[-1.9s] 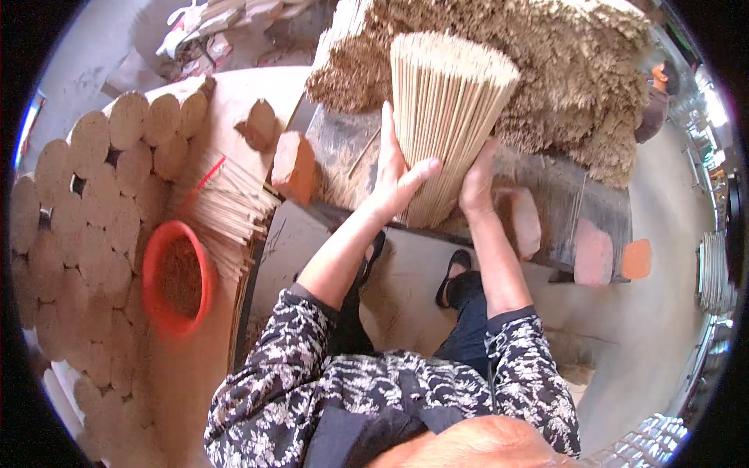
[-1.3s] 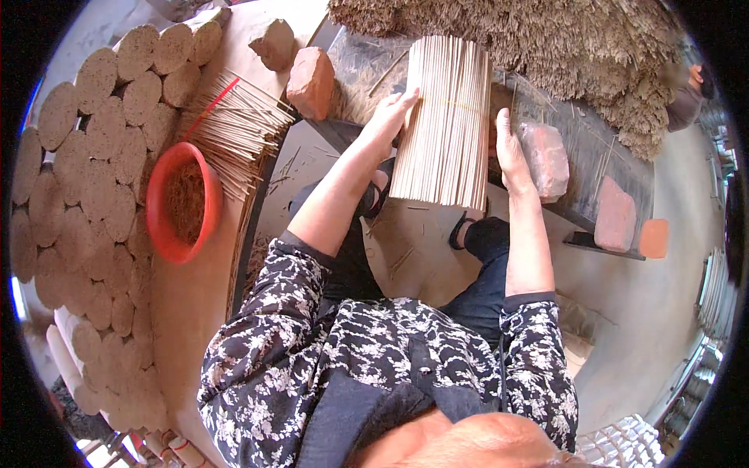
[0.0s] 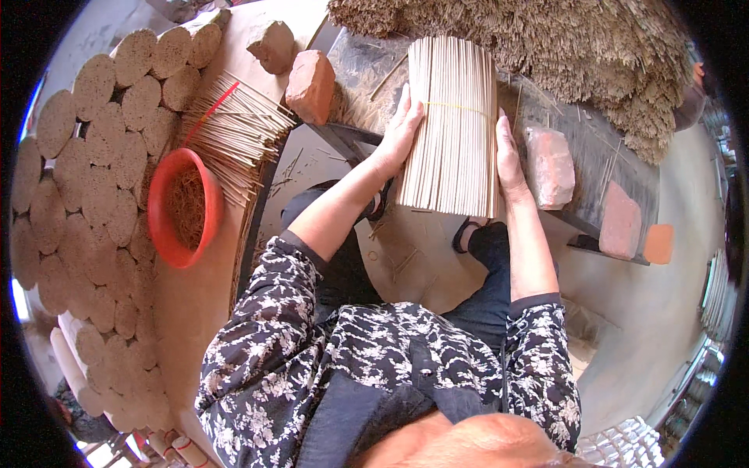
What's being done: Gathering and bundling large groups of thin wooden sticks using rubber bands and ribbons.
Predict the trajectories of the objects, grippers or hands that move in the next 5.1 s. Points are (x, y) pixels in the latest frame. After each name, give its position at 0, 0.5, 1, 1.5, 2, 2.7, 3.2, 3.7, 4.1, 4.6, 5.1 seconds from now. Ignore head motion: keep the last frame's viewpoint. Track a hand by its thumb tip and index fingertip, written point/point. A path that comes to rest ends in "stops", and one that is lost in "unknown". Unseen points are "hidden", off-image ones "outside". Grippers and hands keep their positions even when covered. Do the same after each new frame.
left hand: (419, 98)/(410, 84) (415, 95)/(419, 88) (413, 90)/(429, 91) (413, 90)/(434, 97) (411, 88)/(431, 98) (410, 92)/(427, 102) (409, 95)/(427, 107) (407, 86)/(419, 97) stops
right hand: (509, 116)/(490, 104) (506, 117)/(487, 104) (508, 118)/(479, 112) (501, 118)/(469, 113) (495, 117)/(474, 111) (483, 131)/(475, 121) (516, 111)/(495, 110) (503, 112)/(477, 114) (477, 122)/(476, 108) (506, 109)/(484, 111) (522, 118)/(479, 108)

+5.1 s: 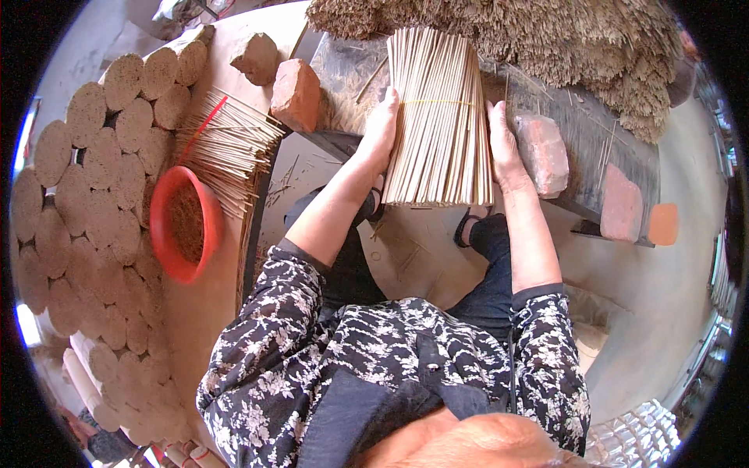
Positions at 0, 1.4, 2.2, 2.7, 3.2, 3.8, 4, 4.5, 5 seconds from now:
left hand: (392, 87)/(411, 97) (387, 94)/(406, 96) (422, 100)/(420, 95) (393, 96)/(409, 102) (389, 87)/(405, 96) (404, 91)/(424, 101) (392, 85)/(410, 91) (394, 84)/(412, 95) (402, 84)/(423, 92)
right hand: (510, 103)/(467, 99) (466, 117)/(462, 100) (447, 114)/(462, 98) (481, 99)/(458, 107) (508, 103)/(470, 98) (494, 103)/(462, 108) (500, 108)/(457, 114) (481, 108)/(461, 110) (460, 114)/(457, 105)

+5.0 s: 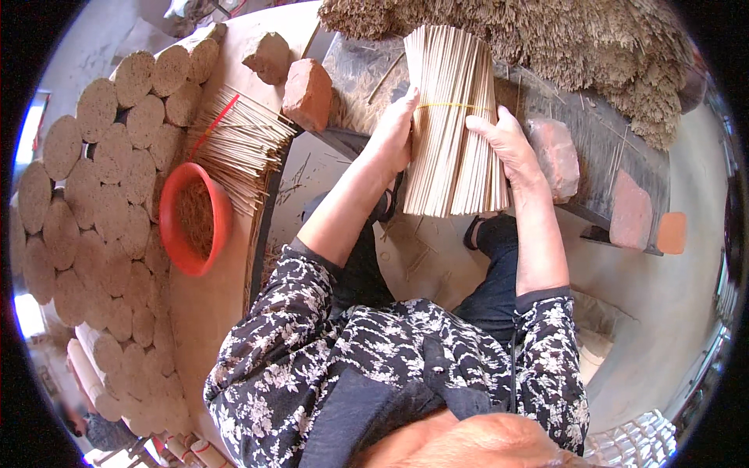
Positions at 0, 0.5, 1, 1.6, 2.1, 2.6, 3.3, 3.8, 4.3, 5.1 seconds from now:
banded bundle of thin wooden sticks: (453, 119) (460, 116) (461, 118) (467, 121) (474, 120) (488, 46) (483, 60) (465, 57) (467, 56) (480, 55)
left hand: (415, 86)/(436, 94) (428, 90)/(443, 94) (426, 100)/(442, 104) (414, 92)/(430, 102) (439, 97)/(457, 104) (429, 47)/(425, 3) (411, 48)/(438, 26) (408, 46)/(425, 24) (416, 53)/(416, 24) (419, 50)/(426, 28)
right hand: (473, 117)/(470, 108) (476, 105)/(488, 95) (503, 106)/(469, 115) (525, 106)/(516, 111) (516, 101)/(489, 108) (563, 76)/(537, 38) outside outside outside outside

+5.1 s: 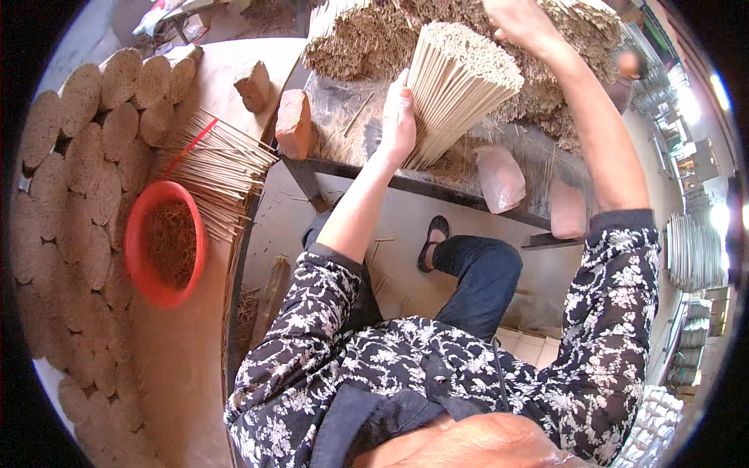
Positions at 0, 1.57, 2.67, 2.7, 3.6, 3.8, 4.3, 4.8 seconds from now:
banded bundle of thin wooden sticks: (453, 96) (452, 99) (459, 100) (461, 98) (462, 102) (463, 100) (462, 94) (470, 90)
left hand: (404, 89)/(407, 70) (381, 84)/(399, 71) (395, 86)/(419, 73) (396, 92)/(420, 74) (402, 63)/(434, 68) (402, 62)/(434, 67) (390, 76)/(417, 65) (403, 81)/(422, 65)
right hand: outside/(484, 11) (510, 103)/(480, 84) (508, 111)/(483, 89) (508, 109)/(484, 89) (517, 125)/(495, 98) (516, 123)/(494, 97) (522, 107)/(494, 87) (531, 108)/(507, 79)

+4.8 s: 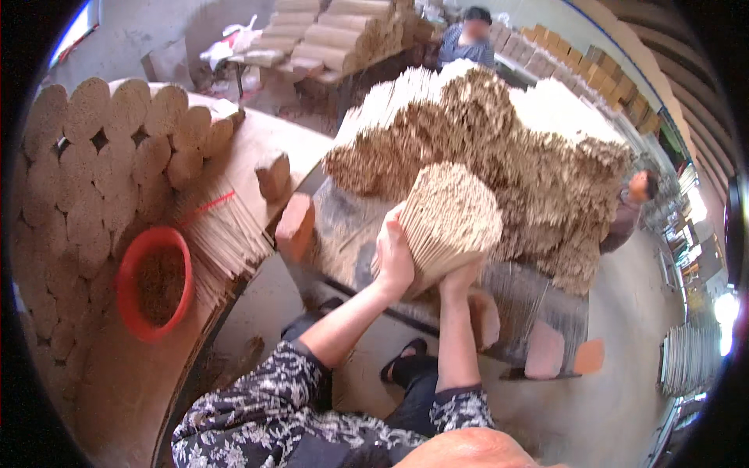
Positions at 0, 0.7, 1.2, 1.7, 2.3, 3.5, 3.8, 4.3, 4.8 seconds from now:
banded bundle of thin wooden sticks: (445, 230) (440, 230) (436, 229) (430, 224) (429, 230) (409, 272) stops
left hand: (389, 221)/(411, 203) (378, 219)/(396, 204) (382, 218)/(411, 205) (368, 211)/(402, 201) (386, 192)/(413, 201) (382, 233)/(398, 247) (396, 240)/(407, 252) (395, 239)/(403, 247) (385, 241)/(399, 251)
right hand: (495, 248)/(482, 219) (492, 237)/(480, 219) (481, 240)/(472, 220) (488, 250)/(464, 221) (404, 273)/(459, 236) (416, 266)/(419, 250) (413, 253)/(421, 251) (398, 243)/(443, 239) (439, 239)/(426, 244)

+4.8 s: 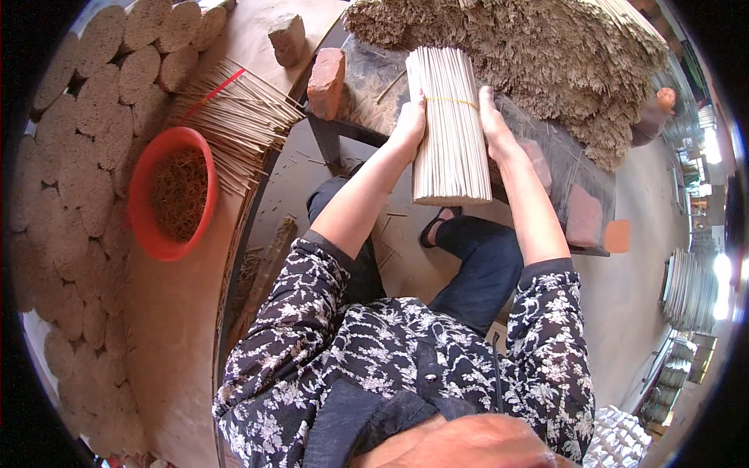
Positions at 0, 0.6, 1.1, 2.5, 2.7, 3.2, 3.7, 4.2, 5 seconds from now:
banded bundle of thin wooden sticks: (451, 123) (425, 122) (428, 122) (453, 122) (462, 99) (478, 64) (486, 60) (471, 71) (471, 74)
left hand: (419, 91)/(436, 104) (394, 82)/(401, 95) (404, 87)/(417, 97) (428, 92)/(440, 103) (440, 78)/(431, 63) (438, 68)/(426, 30) (442, 48)/(445, 26) (368, 41)/(404, 37) (396, 37)/(415, 42)
right hand: (484, 88)/(466, 96) (471, 100)/(456, 106) (443, 110)/(435, 106) (488, 101)/(454, 106) (509, 89)/(478, 81) (545, 71)/(515, 54) (555, 70)/(527, 45) outside (601, 200)/(519, 118)

